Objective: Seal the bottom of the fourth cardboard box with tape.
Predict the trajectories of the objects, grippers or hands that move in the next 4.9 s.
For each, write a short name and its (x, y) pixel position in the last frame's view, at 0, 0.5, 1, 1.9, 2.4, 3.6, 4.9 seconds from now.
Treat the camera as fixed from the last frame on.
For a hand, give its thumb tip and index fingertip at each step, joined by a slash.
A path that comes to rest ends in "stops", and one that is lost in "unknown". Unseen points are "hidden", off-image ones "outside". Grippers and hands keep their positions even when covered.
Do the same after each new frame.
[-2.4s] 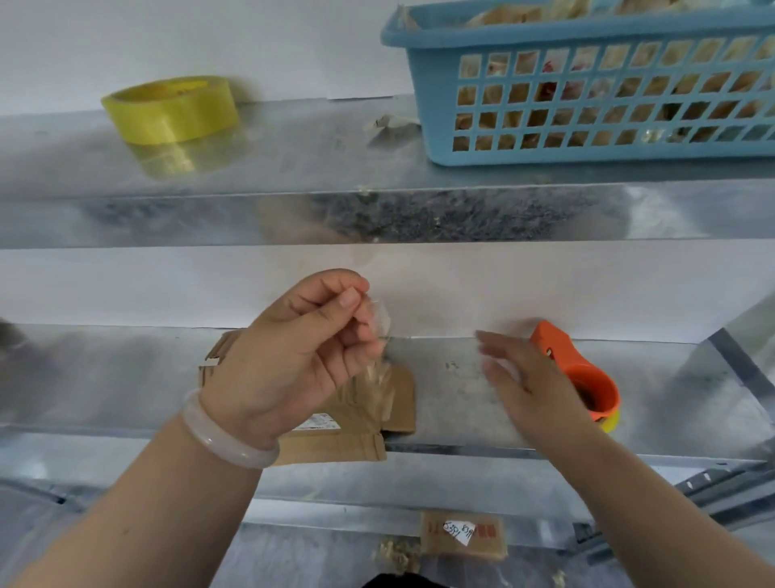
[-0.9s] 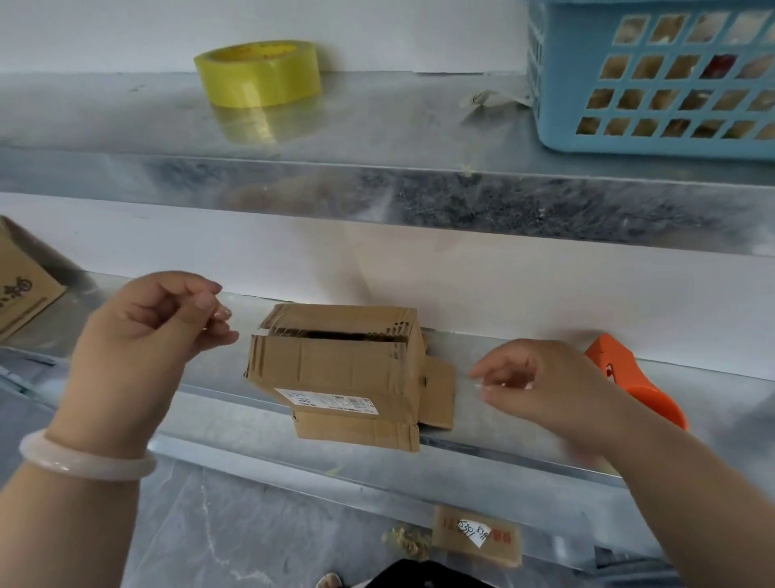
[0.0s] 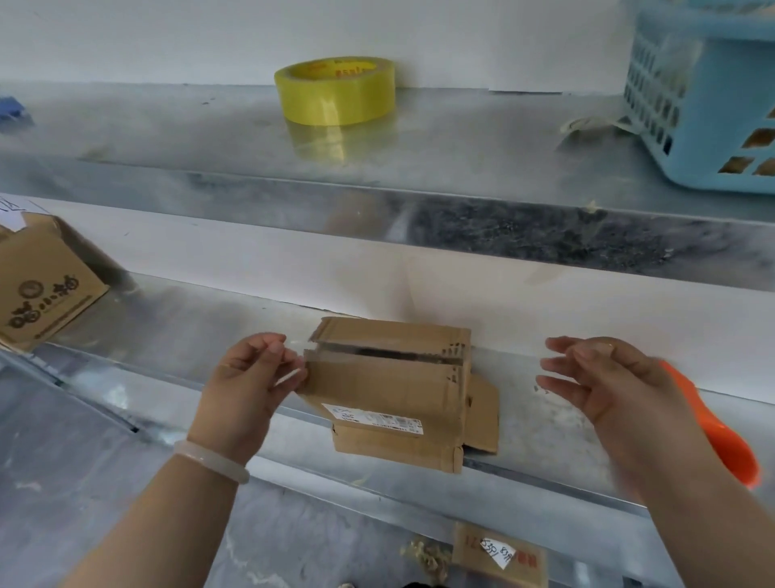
small cardboard box with white label: (390, 388) (390, 388) (392, 383) (407, 390) stops
strip of clear tape: (418, 358) (406, 340) (387, 349) (383, 339) (389, 345) (405, 357) (431, 359)
left hand: (275, 345)/(284, 340) (301, 320)/(306, 319) (297, 318)/(301, 318) (258, 314)/(263, 314) (283, 321)/(287, 321) (324, 370)/(338, 352) (425, 407)/(429, 322)
right hand: (580, 357)/(567, 360) (553, 325)/(551, 335) (486, 332)/(487, 338) (477, 338)/(478, 353) (499, 347)/(496, 357) (492, 349)/(492, 357) (498, 356)/(490, 367)

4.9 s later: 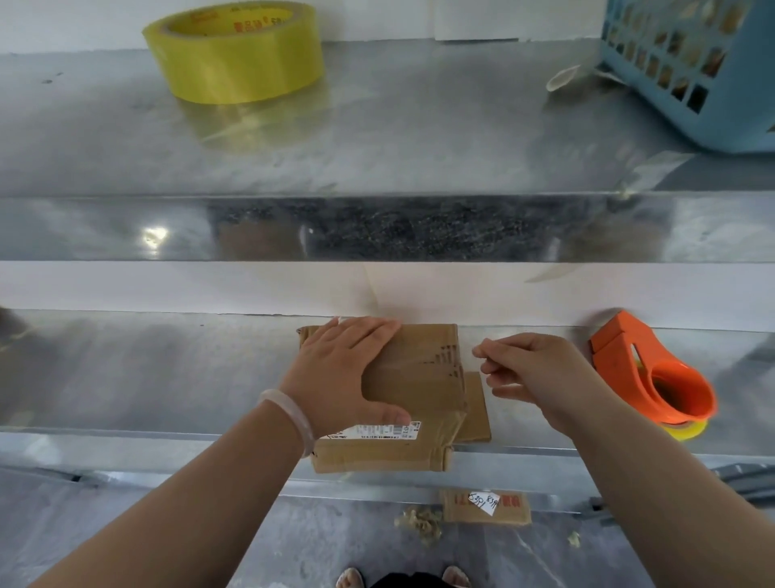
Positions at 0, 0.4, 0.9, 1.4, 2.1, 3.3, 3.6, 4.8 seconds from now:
small cardboard box with white label: (390, 394) (398, 392) (392, 392) (386, 392) (368, 392) (374, 396) (376, 398) (381, 396)
strip of clear tape: (409, 359) (414, 360) (407, 363) (398, 362) (373, 366) (373, 360) (374, 364) (380, 363)
left hand: (413, 415)/(399, 317) (411, 405)/(412, 328) (410, 405)/(410, 336) (409, 403)/(400, 346) (343, 408)/(337, 367) (357, 351)/(301, 327) (318, 351)/(300, 329) (316, 350)/(318, 332)
right hand: (480, 343)/(473, 356) (468, 366)/(467, 374) (446, 376)/(451, 375) (426, 397)/(433, 355) (406, 408)/(431, 367) (392, 349)/(453, 318) (440, 342)/(451, 319) (452, 355)/(439, 334)

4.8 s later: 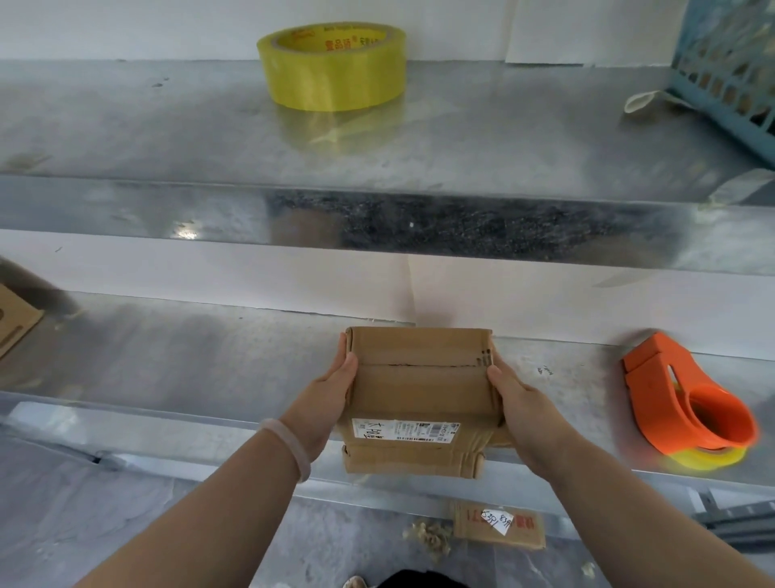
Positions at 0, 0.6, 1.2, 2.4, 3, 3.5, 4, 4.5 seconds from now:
small cardboard box with white label: (420, 395) (441, 403) (458, 410) (501, 384) (517, 385) (637, 408) stops
orange tape dispenser: (687, 402) (687, 402) (687, 402) (684, 396) (681, 390) (673, 392) (698, 396) (682, 408)
strip of clear tape: (420, 364) (443, 360) (462, 375) (494, 334) (511, 333) (601, 375) stops
left hand: (359, 347)/(358, 330) (391, 381)/(340, 328) (415, 350)/(399, 322) (484, 418)/(461, 364) (499, 425)/(470, 362) (725, 498)/(702, 373) (743, 517)/(680, 368) (634, 398)/(595, 362)
right hand: (489, 361)/(476, 341) (508, 378)/(505, 337) (471, 460)/(481, 361) (669, 442)/(671, 381) (662, 428)/(646, 383) (723, 414)/(713, 363) outside/(707, 364) (745, 434)/(725, 375)

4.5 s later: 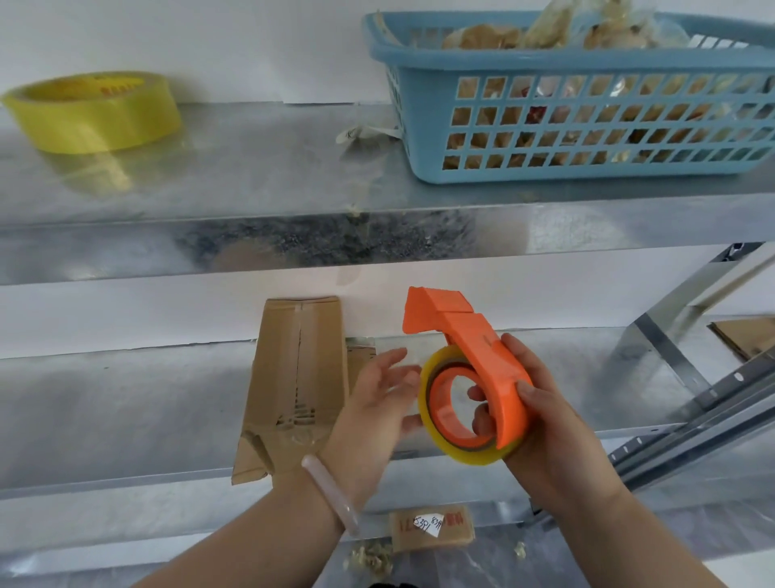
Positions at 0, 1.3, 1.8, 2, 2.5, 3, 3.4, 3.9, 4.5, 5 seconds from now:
orange tape dispenser: (472, 376) (521, 381) (513, 383) (510, 387) (512, 403) (514, 393) (512, 391) (509, 371) (508, 364) (504, 364)
strip of clear tape: hidden hidden hidden hidden hidden hidden hidden hidden (419, 334) (401, 314)
left hand: (431, 374)/(413, 350) (444, 365)/(447, 390) (460, 383)/(466, 387) (452, 391)/(457, 390) (430, 366)/(433, 372) (393, 323)/(403, 334) (376, 302)/(386, 310) (439, 356)/(452, 365) (421, 312)/(427, 325) (368, 283)/(374, 293)
right hand: (507, 387)/(495, 343) (553, 377)/(535, 345) (543, 391)/(525, 353) (546, 406)/(517, 351) (544, 419)/(518, 364) (548, 426)/(522, 359) (519, 416)/(518, 363) (553, 409)/(524, 348) (538, 404)/(515, 348) (524, 390)/(515, 350)

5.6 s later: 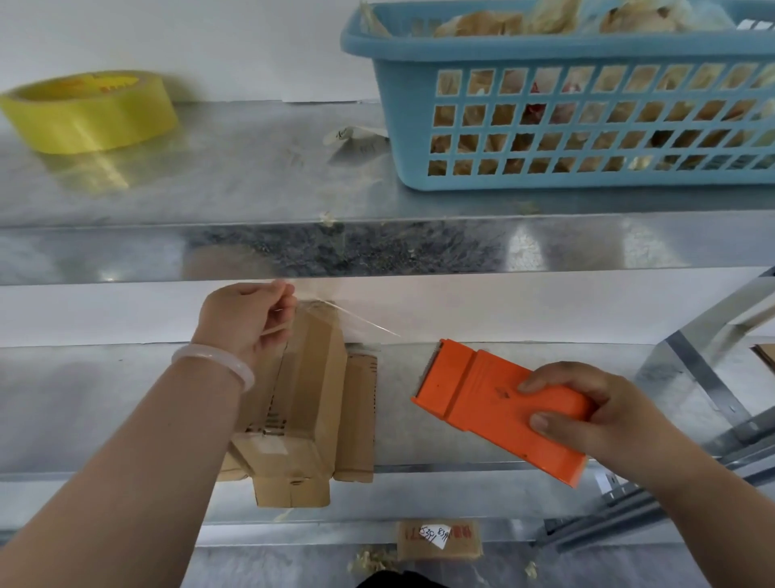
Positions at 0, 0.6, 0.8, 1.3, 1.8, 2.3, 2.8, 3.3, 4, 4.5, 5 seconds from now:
orange tape dispenser: (503, 406) (462, 422) (452, 420) (456, 382) (477, 380) (544, 372) (531, 379) (524, 391) stops
strip of clear tape: (357, 330) (299, 374) (309, 371) (452, 377) (476, 376) (498, 367) (435, 383) (417, 386) (370, 358) (319, 423) (289, 434)
left hand: (285, 283)/(293, 290) (207, 342)/(219, 344) (239, 354)/(253, 348) (483, 415)/(483, 406) (491, 408)/(493, 401) (488, 372)/(489, 382) (412, 360)/(422, 356) (386, 346)/(400, 344) (347, 346)/(369, 349) (208, 404)/(236, 411) (130, 435)/(143, 419)
right hand: (534, 425)/(527, 398) (484, 440)/(476, 407) (461, 434)/(447, 399) (468, 409)/(465, 380) (477, 397)/(482, 375) (516, 401)/(513, 378) (541, 445)/(518, 414) (534, 455)/(510, 426) (387, 429)/(382, 399) (396, 422)/(394, 420) (373, 424)/(362, 414)

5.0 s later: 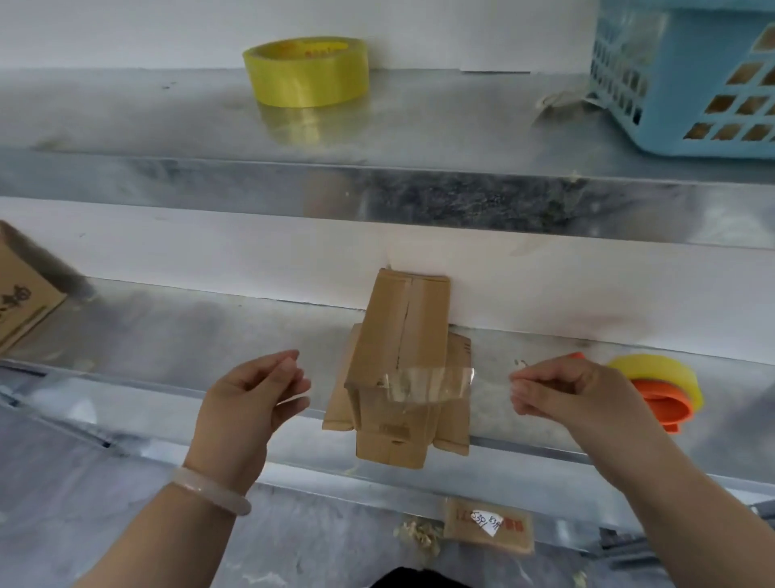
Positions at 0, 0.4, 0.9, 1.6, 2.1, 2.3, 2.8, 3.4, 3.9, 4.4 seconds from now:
strip of clear tape: (430, 384) (456, 399) (405, 382) (416, 393) (417, 382) (402, 369) (389, 371) (400, 390) (398, 395) (398, 398)
left hand: (289, 362)/(298, 351) (451, 387)/(461, 373) (360, 392)/(376, 384) (318, 350)/(320, 340) (410, 410)/(421, 392) (375, 404)/(388, 395) (339, 368)/(330, 363) (318, 365)/(325, 365) (332, 376)/(330, 382) (352, 384)/(355, 396)
right hand: (511, 389)/(508, 377) (497, 318)/(488, 305) (474, 353)/(463, 351) (498, 388)/(490, 378) (430, 352)/(415, 350) (459, 327)/(443, 326) (471, 362)/(459, 354) (484, 394)/(485, 393) (468, 404)/(465, 406) (440, 404)/(439, 402)

